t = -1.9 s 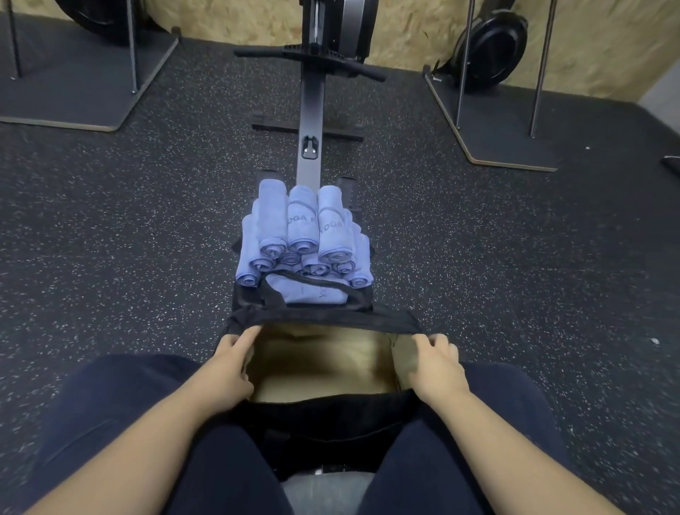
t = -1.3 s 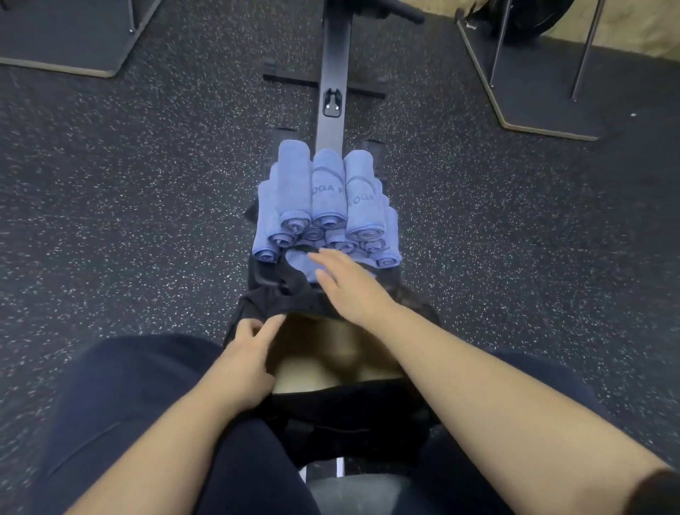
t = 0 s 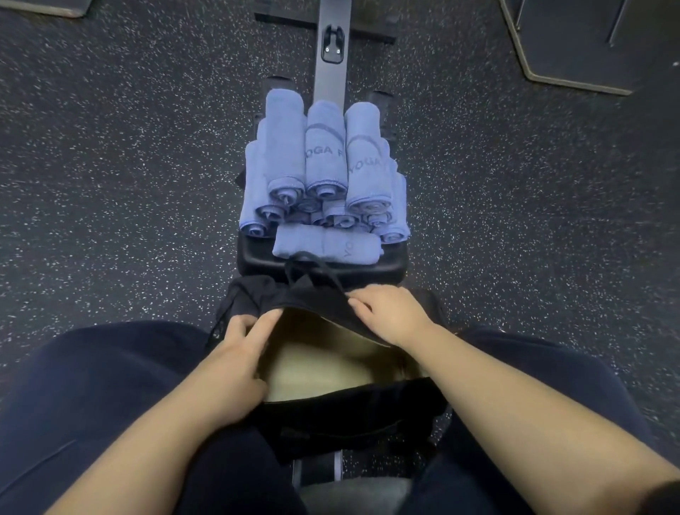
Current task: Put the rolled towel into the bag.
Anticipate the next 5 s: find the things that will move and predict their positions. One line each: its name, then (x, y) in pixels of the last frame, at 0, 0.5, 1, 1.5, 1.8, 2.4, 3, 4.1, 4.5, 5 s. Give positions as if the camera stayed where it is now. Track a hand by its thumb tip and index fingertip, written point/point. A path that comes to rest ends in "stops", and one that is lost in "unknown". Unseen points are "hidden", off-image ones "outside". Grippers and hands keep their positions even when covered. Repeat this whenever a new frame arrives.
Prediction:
black duffel bag with beige lining: (335, 370) (334, 369) (330, 363) (328, 362) (327, 362) (332, 363) (339, 382) (331, 410) (332, 416) (323, 376)
rolled blue towel: (327, 243) (327, 243) (327, 243) (319, 251) (321, 251) (328, 243) (349, 269) (324, 307) (321, 316) (376, 304)
left hand: (256, 380)/(282, 302) (256, 377)/(284, 302) (258, 369)/(282, 296) (258, 366)/(282, 296) (258, 365)/(282, 296) (260, 363)/(287, 295) (263, 372)/(328, 317) (284, 348)/(295, 266) (289, 354)/(307, 266) (257, 342)/(290, 307)
right hand: (353, 296)/(348, 298) (362, 291)/(370, 279) (342, 280)/(343, 228) (346, 264)/(338, 236) (350, 261)/(341, 235) (359, 262)/(359, 242) (365, 298)/(374, 275) (297, 335)/(332, 286) (294, 320)/(340, 242) (352, 297)/(389, 239)

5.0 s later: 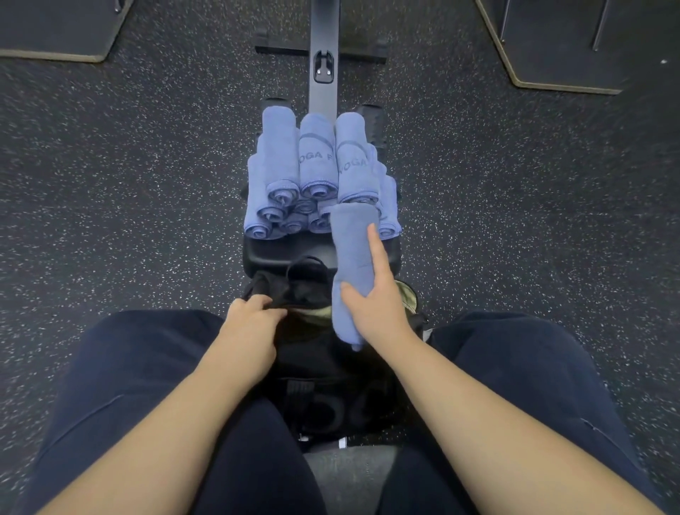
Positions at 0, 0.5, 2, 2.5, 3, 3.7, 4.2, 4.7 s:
black duffel bag with beige lining: (321, 356) (321, 352) (321, 325) (316, 320) (313, 319) (325, 329) (346, 321) (358, 325)
rolled blue towel: (354, 271) (359, 272) (276, 305) (257, 309) (273, 310) stops
left hand: (260, 325)/(289, 295) (259, 330)/(277, 287) (234, 337)/(246, 260) (235, 340)/(241, 259) (246, 339)/(241, 258) (224, 321)/(236, 254) (247, 312)/(259, 250) (271, 332)/(291, 262)
right hand: (342, 280)/(369, 223) (340, 282)/(370, 227) (266, 345)/(293, 304) (253, 363)/(271, 330) (294, 372)/(293, 323) (389, 348)/(381, 293) (422, 353)/(379, 290) (425, 343)/(413, 257)

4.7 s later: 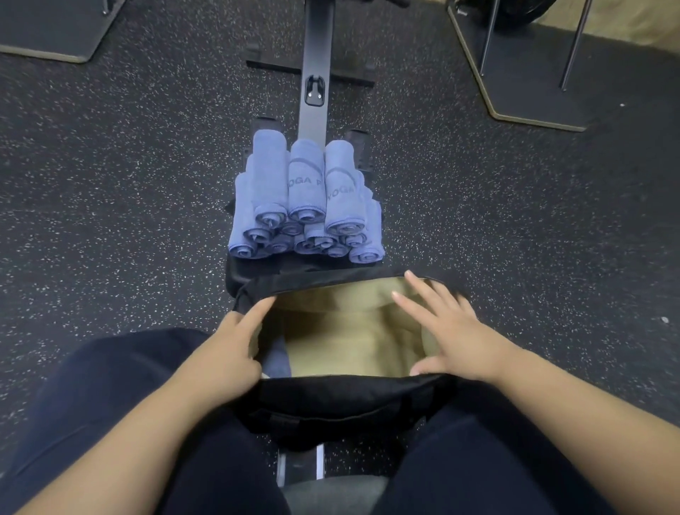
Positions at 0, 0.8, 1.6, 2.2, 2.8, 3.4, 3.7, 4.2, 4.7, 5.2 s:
black duffel bag with beige lining: (342, 354) (335, 339) (327, 328) (326, 338) (344, 329) (344, 326) (346, 327) (320, 343) (328, 332) (325, 335)
rolled blue towel with YOGA print: (342, 188) (342, 188) (340, 183) (327, 219) (282, 286) (271, 280) (281, 283) (335, 261) (286, 330) (296, 338)
left hand: (254, 359)/(277, 287) (242, 342)/(263, 274) (251, 347)/(263, 271) (244, 342)/(262, 274) (251, 344)/(276, 269) (270, 334)/(280, 281) (258, 344)/(285, 280) (253, 351)/(269, 289) (259, 348)/(251, 271) (258, 362)/(269, 286)
right hand: (407, 372)/(398, 287) (329, 248)/(330, 219) (330, 188)/(340, 160) (326, 245)/(327, 198) (267, 312)/(302, 261) (268, 299)/(285, 258) (281, 296)/(298, 254) (321, 272)/(366, 239) (295, 373)/(302, 324) (291, 354)/(310, 328)

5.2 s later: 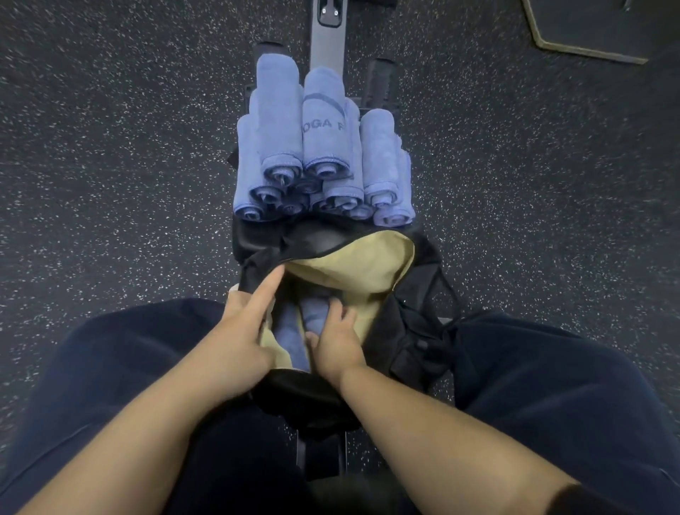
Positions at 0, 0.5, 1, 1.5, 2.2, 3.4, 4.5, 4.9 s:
black duffel bag with beige lining: (353, 319) (349, 316) (345, 315) (340, 320) (354, 343) (360, 336) (344, 303) (332, 299)
rolled blue towel with YOGA print: (317, 320) (300, 321) (299, 322) (302, 317) stops
left hand: (274, 347)/(284, 260) (263, 339)/(273, 253) (260, 334)/(268, 246) (243, 332)/(248, 245) (255, 337)/(259, 249) (277, 356)/(256, 258) (252, 314)/(254, 237) (251, 313)/(252, 233)
right hand: (309, 330)/(329, 300) (306, 319)/(319, 305) (310, 343)/(313, 319) (332, 377)/(332, 328) (426, 362)/(427, 274) (434, 332)/(431, 238) (310, 143)/(305, 120) (250, 145)/(297, 111)

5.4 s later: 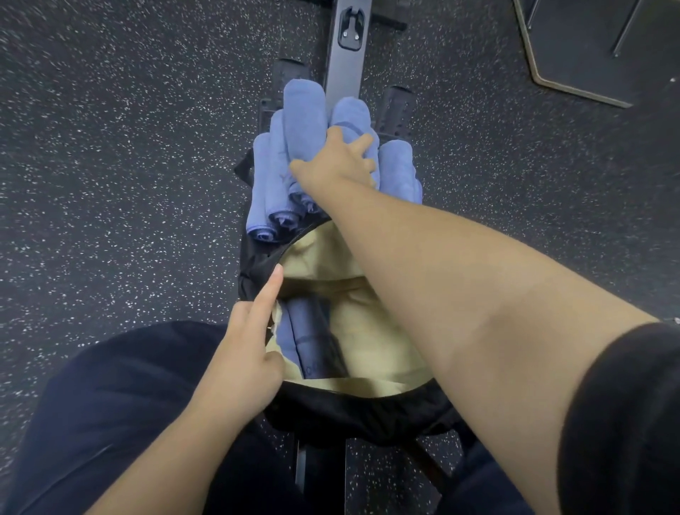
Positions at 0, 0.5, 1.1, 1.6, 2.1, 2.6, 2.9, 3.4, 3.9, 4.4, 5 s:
black duffel bag with beige lining: (351, 337) (359, 341) (371, 350) (372, 349) (372, 343) (371, 346) (369, 346) (368, 355) (364, 353) (356, 350) (347, 346)
pair of rolled blue towels: (326, 140) (331, 121) (404, 194) (369, 293) (372, 310) (394, 294) (375, 309) (350, 336) (342, 335) (327, 336) (315, 341)
left hand: (267, 346)/(284, 267) (268, 345)/(290, 270) (270, 351)/(304, 279) (276, 355)/(284, 274) (273, 354)/(281, 269) (279, 361)/(293, 271) (282, 362)/(295, 274) (285, 369)/(304, 279) (272, 364)/(298, 282) (263, 366)/(296, 282) (242, 346)/(286, 280)
right hand: (295, 165)/(328, 138) (313, 146)/(335, 124) (394, 253)/(418, 207) (372, 359)/(380, 307) (377, 349)/(387, 314) (398, 338)/(408, 305) (371, 353)/(381, 322) (335, 374)/(370, 322) (330, 357)/(368, 317) (319, 348)/(360, 305) (346, 380)/(336, 332)

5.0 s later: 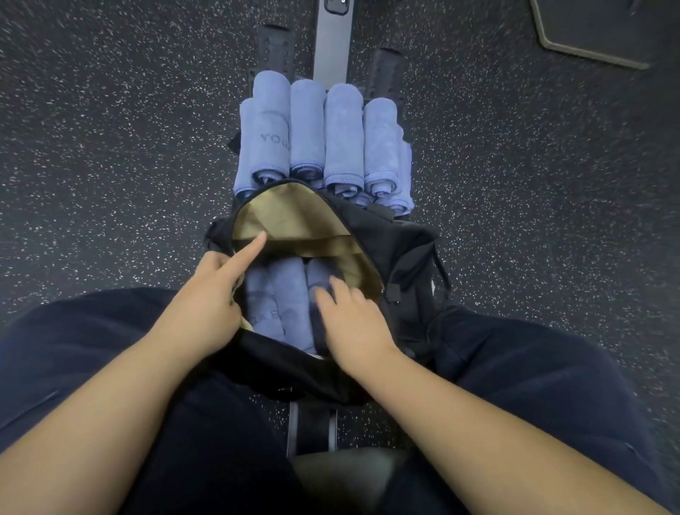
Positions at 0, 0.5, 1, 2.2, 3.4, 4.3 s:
black duffel bag with beige lining: (327, 294) (327, 299) (342, 310) (357, 307) (340, 297) (339, 296)
pair of rolled blue towels: (305, 301) (310, 288) stops
left hand: (227, 295)/(264, 229) (234, 308)/(264, 236) (236, 312)/(265, 244) (319, 246)/(316, 234) (284, 147)/(270, 114) (272, 141)/(269, 98)
right hand: (332, 332)/(322, 287) (381, 275)/(398, 253) (443, 281)/(451, 243) (455, 275)/(445, 256) (431, 263)/(411, 218) (431, 264)/(416, 230)

